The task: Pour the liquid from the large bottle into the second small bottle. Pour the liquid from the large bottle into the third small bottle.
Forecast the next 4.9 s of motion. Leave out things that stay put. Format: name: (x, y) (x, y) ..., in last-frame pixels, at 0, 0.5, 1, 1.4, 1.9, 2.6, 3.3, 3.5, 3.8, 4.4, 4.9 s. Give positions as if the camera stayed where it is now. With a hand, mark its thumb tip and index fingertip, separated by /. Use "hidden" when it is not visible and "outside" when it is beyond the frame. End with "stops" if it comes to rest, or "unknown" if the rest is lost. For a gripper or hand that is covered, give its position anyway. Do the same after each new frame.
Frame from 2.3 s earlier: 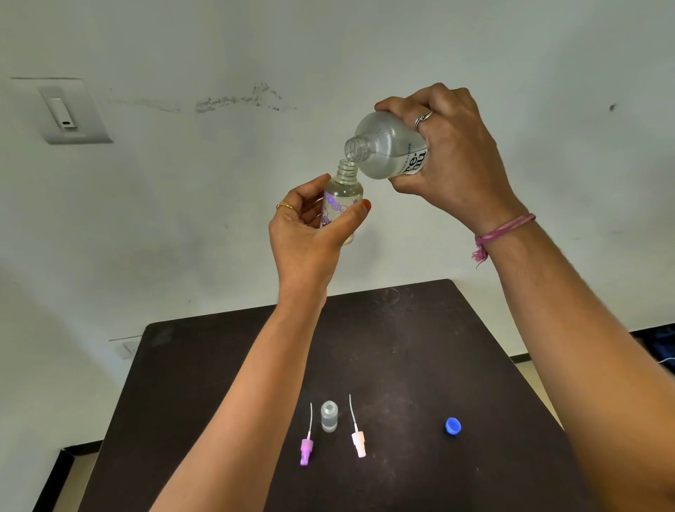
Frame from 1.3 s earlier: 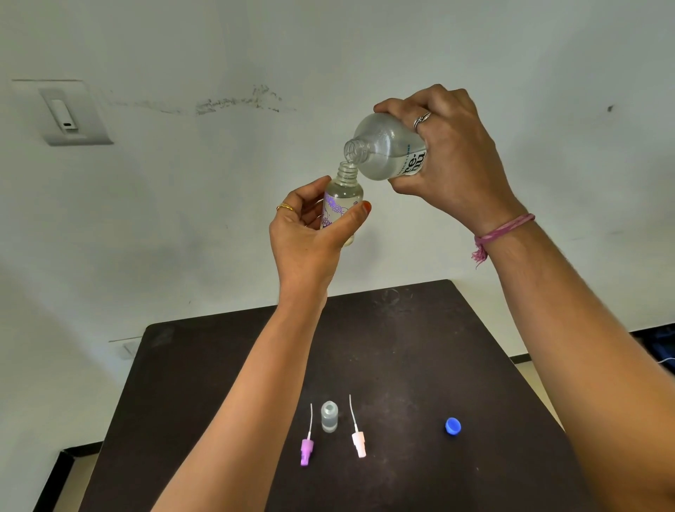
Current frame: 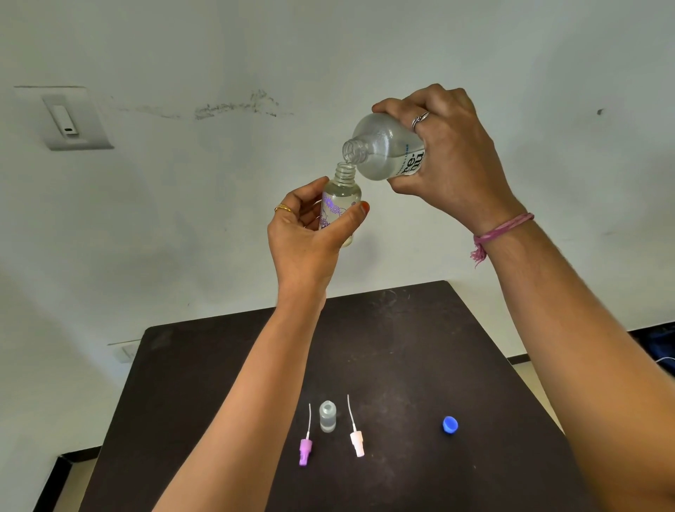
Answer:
large clear bottle with blue and white label: (393, 147) (393, 147) (392, 146) (392, 149) (390, 165) (399, 222) (402, 295) (397, 317) (394, 340) (385, 351) (390, 358)
small bottle with purple label: (341, 204) (342, 204) (342, 205) (342, 204) (339, 206) (337, 236) (319, 323) (310, 351) (293, 387) (282, 415) (281, 422)
left hand: (362, 205)/(327, 185) (363, 205)/(328, 185) (365, 205)/(328, 185) (364, 205)/(329, 184) (360, 206)/(325, 187) (356, 237)/(322, 219) (334, 332)/(309, 309) (325, 359)/(302, 336) (307, 394)/(287, 374) (295, 422)/(276, 406) (294, 426)/(273, 410)
right hand: (396, 173)/(381, 107) (397, 173)/(381, 106) (397, 173)/(381, 104) (393, 177)/(382, 109) (379, 200)/(385, 136) (383, 234)/(395, 189) (385, 307)/(401, 266) (383, 330)/(396, 291) (380, 352)/(394, 312) (371, 361)/(387, 325) (375, 368)/(390, 333)

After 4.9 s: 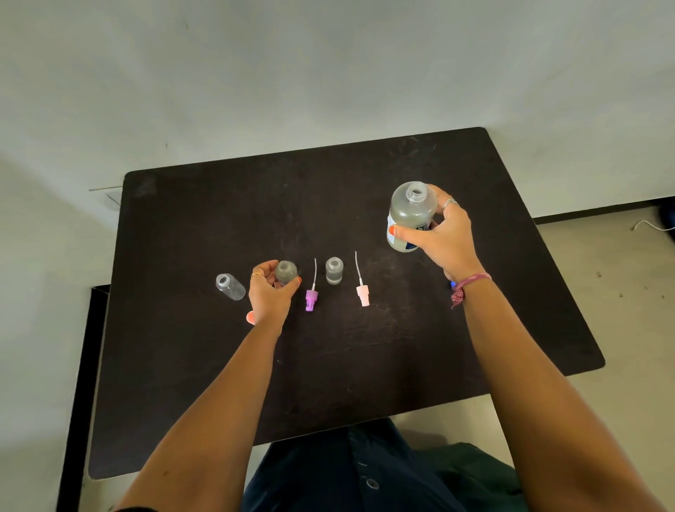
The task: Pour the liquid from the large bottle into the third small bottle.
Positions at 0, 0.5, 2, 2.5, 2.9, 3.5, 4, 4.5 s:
large clear bottle with blue and white label: (410, 216) (397, 224) (375, 212) (401, 176) (449, 106) outside outside outside
small plain clear bottle: (230, 286) (230, 286) (235, 264) (282, 200) (340, 119) outside outside outside
left hand: (299, 279)/(277, 264) (287, 288)/(262, 259) (247, 269)/(230, 248) (301, 202)/(279, 170) (362, 124)/(328, 97) (485, 9)/outside outside outside
right hand: (391, 227)/(415, 187) (380, 233)/(403, 195) (356, 222)/(382, 182) (378, 189)/(406, 139) (419, 124)/(459, 45) outside outside outside

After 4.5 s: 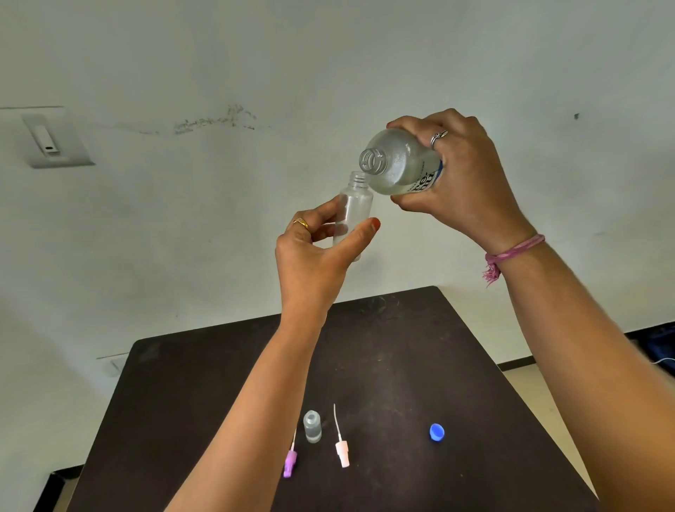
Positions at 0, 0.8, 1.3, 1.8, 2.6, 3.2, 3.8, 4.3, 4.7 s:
large clear bottle with blue and white label: (403, 162) (404, 157) (402, 152) stops
right hand: (395, 195)/(392, 131) (403, 185)/(394, 120) (404, 179)/(394, 115) (404, 177)/(392, 114) stops

